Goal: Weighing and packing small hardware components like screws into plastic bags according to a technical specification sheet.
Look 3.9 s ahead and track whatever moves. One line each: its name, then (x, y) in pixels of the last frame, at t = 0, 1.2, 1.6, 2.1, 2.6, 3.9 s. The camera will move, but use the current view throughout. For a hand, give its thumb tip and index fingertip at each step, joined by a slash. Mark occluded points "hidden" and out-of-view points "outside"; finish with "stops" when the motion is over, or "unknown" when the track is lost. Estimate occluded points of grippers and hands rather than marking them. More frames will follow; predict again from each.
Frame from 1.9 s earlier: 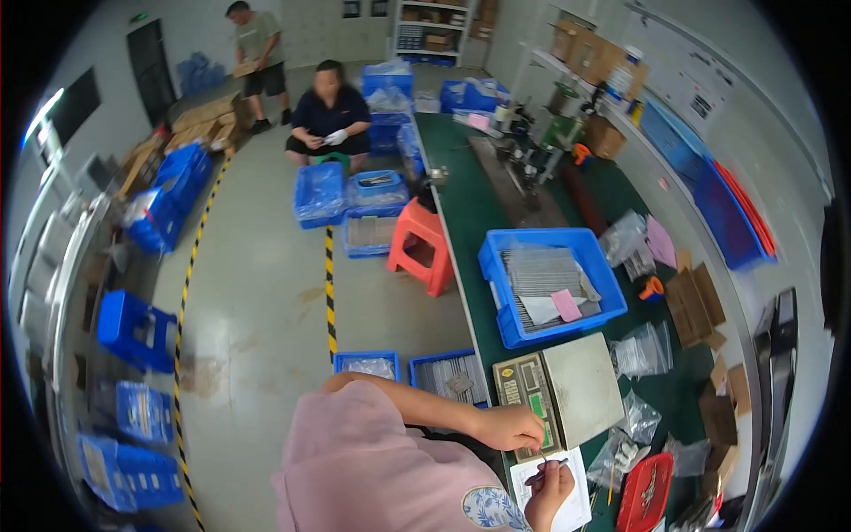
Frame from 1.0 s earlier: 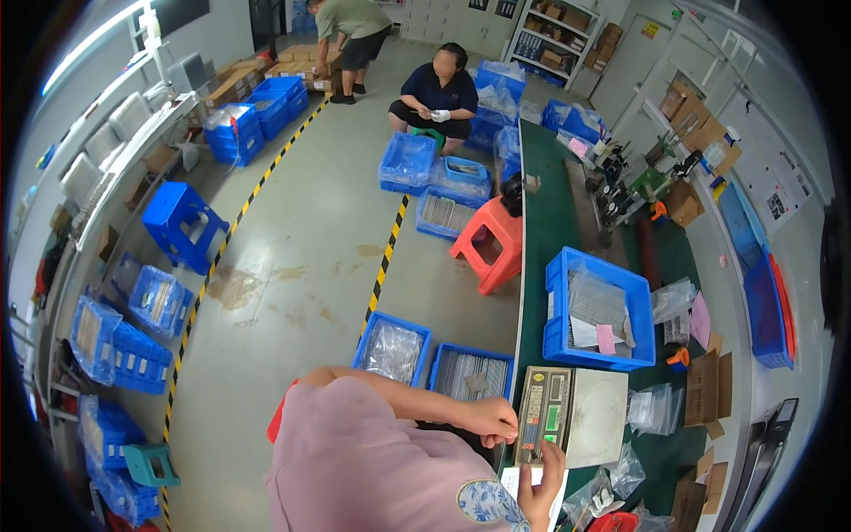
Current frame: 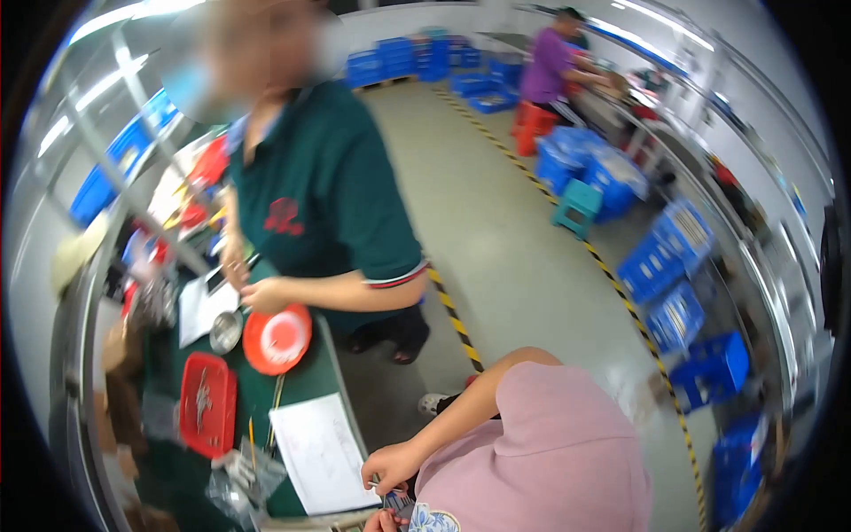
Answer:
thin metal pin: (379, 493) (365, 467) (370, 469) (376, 475) (376, 469) (377, 459)
left hand: (381, 512)/(392, 521) (360, 479)/(368, 490) (364, 475)/(370, 486) (373, 484)/(375, 489) (369, 478)/(376, 484) (373, 470)/(380, 477)
right hand: (379, 494)/(372, 490) (370, 454)/(361, 446) (377, 455)/(363, 448) (383, 463)/(363, 460) (379, 464)/(370, 457) (378, 448)/(380, 448)

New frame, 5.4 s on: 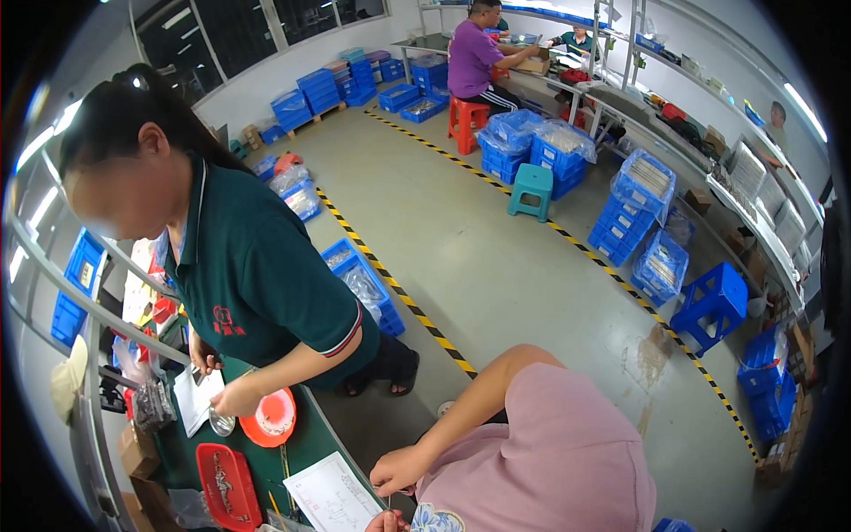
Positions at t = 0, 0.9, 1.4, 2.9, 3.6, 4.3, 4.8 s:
thin metal pin: (390, 503) (386, 499) (387, 504) (369, 499) (380, 508) (390, 481) (379, 477)
left hand: (388, 513)/(398, 518) (387, 511)/(394, 521) (386, 513)/(394, 521) (374, 512)/(387, 512) (390, 515)/(408, 517) (385, 489)/(394, 498) (372, 486)/(382, 494)
right hand: (390, 495)/(385, 495) (386, 486)/(371, 481) (389, 490)/(370, 490) (386, 482)/(353, 492) (397, 491)/(368, 501) (392, 474)/(398, 470) (388, 473)/(384, 465)

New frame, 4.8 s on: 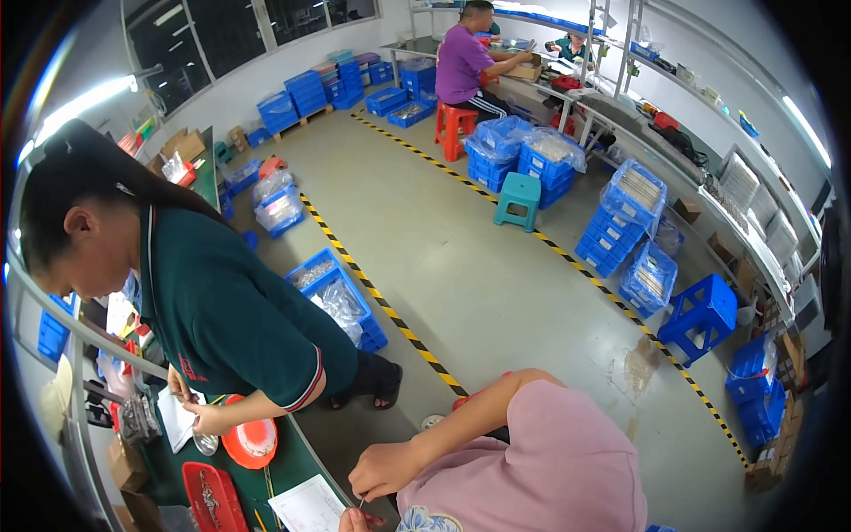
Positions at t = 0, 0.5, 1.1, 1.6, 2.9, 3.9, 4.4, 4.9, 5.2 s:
thin metal pin: (362, 503) (360, 515) (361, 517) (362, 510) (392, 529) (384, 528) (379, 526) (376, 528) (382, 523)
short dark metal tool: hidden hidden (359, 507) hidden (387, 513) (382, 507) (380, 504) (377, 506) (384, 504)
left hand: (355, 510)/(366, 518) (352, 523)/(366, 531) (355, 527)/outside (349, 519)/(362, 516) outside/(400, 531) outside/(387, 528) outside/(379, 527) outside/(383, 531) (372, 531)/(388, 527)
right hand: (370, 501)/(366, 492) (366, 506)/(363, 502) (353, 497)/(347, 494) (372, 506)/(364, 502) (388, 521)/(380, 526) (383, 517)/(374, 520) stops

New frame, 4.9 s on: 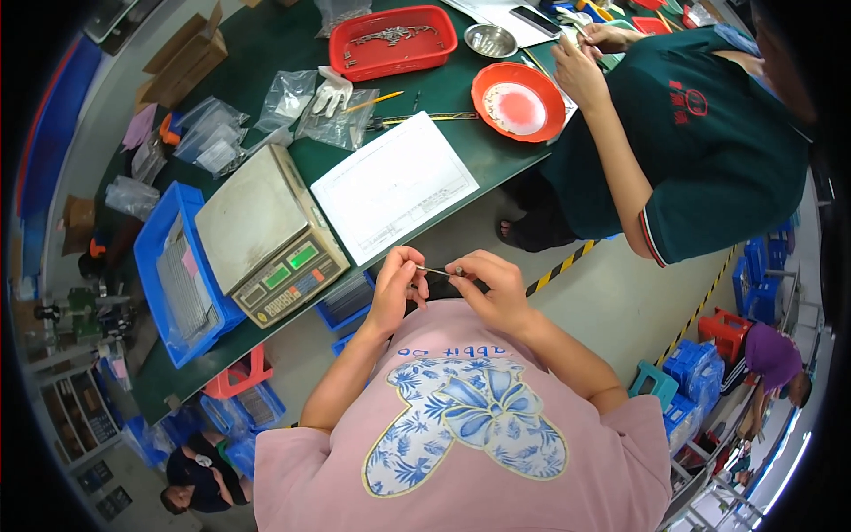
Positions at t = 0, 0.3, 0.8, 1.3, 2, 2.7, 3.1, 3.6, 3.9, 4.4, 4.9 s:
thin metal pin: (433, 270) (438, 276) (444, 272) (433, 273) (435, 271) (460, 276) (487, 275) (493, 266) (499, 260) (506, 268) (498, 281)
short dark metal tool: (476, 282) (478, 290) (481, 286) hidden hidden hidden hidden hidden hidden (526, 284) (513, 303)
small metal sleeve: (419, 267) hidden hidden hidden hidden hidden hidden hidden (374, 182) (373, 60) hidden
left hand: (412, 254)/(421, 272) (419, 256)/(423, 275) (424, 254)/(428, 265) (416, 249)/(419, 278) (417, 250)/(423, 273) (370, 218)/(369, 219) (350, 214)/(350, 216) (335, 170)/(338, 183) (358, 170)/(375, 171) (372, 56)/(369, 60) (471, 87)/(464, 100)
right hand: (459, 278)/(456, 269) (462, 283)/(461, 273) (464, 279)/(461, 269) (461, 280)/(457, 275) (464, 281)/(457, 273) (486, 288)/(479, 279) (511, 285)/(507, 275) (514, 274)/(510, 264) (517, 268)/(515, 260) (515, 277)/(517, 269) (504, 295)/(510, 286)

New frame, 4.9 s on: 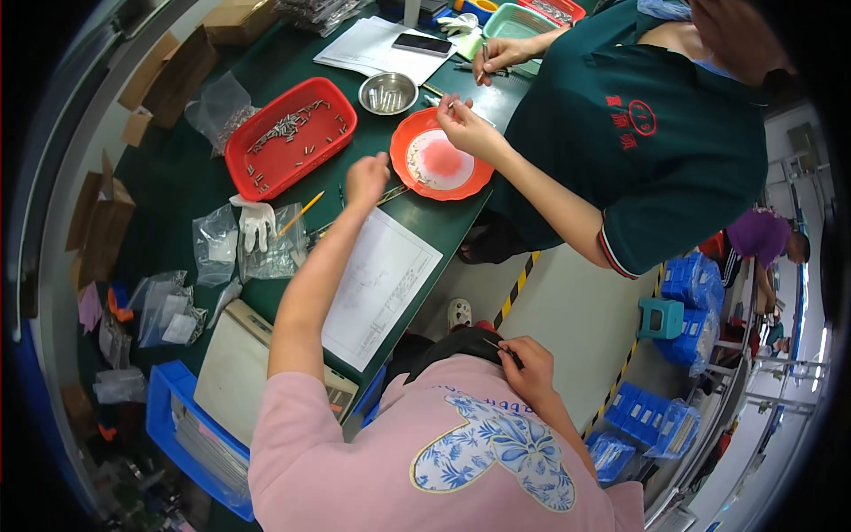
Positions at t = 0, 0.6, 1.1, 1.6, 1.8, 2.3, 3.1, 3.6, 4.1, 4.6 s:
thin metal pin: (493, 344) hidden hidden hidden hidden (461, 349) (460, 373) (460, 340) (446, 338) (446, 347)
short dark metal tool: (515, 358) hidden hidden hidden hidden (452, 362) (441, 351) (435, 345) (418, 343) (418, 354)
left hand: (384, 155)/(382, 170) (410, 174)/(403, 170) (445, 277)/(455, 283) (463, 294)/(471, 300) (458, 335)/(464, 323) (447, 371)/(448, 357) (446, 385)/(454, 373) (450, 349)/(453, 344) (428, 342)/(437, 345) (430, 355)/(438, 356)
right hand: (504, 353)/(506, 345) (508, 342)/(511, 334) (457, 313)/(461, 305) (474, 316)/(479, 308) (485, 320)/(483, 312) (478, 336)/(470, 332) (475, 365)/(477, 361) (470, 335)/(477, 338) (456, 334)/(464, 338) (457, 342)/(466, 339)

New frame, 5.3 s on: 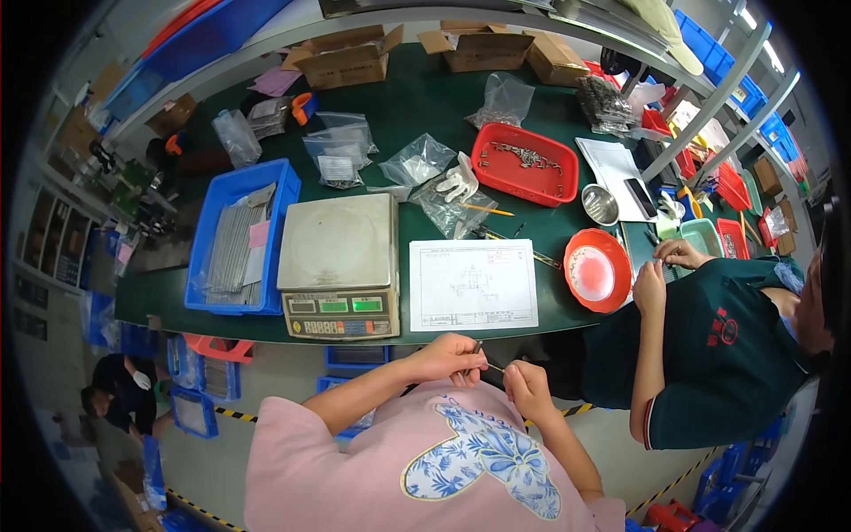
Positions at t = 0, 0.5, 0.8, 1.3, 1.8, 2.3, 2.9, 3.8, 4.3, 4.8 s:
thin metal pin: (496, 368) (497, 368) (499, 358) (497, 362) (498, 355) (501, 355) (504, 350) (500, 355) (498, 357) (503, 362)
left hand: (483, 358)/(481, 370) (484, 360)/(485, 370) (484, 359)/(496, 344) (480, 358)/(483, 356) (479, 358)/(490, 339) (475, 349)/(485, 324) (479, 349)/(493, 325) (481, 350)/(486, 346) stops
right hand: (500, 379)/(509, 380) (508, 368)/(513, 369) (516, 359)/(517, 371) (508, 364)/(515, 366) (511, 363)/(513, 375) (517, 354)/(520, 367) (519, 354)/(521, 367) (511, 355)/(518, 360) (510, 358)/(518, 356) (511, 368)/(517, 365)

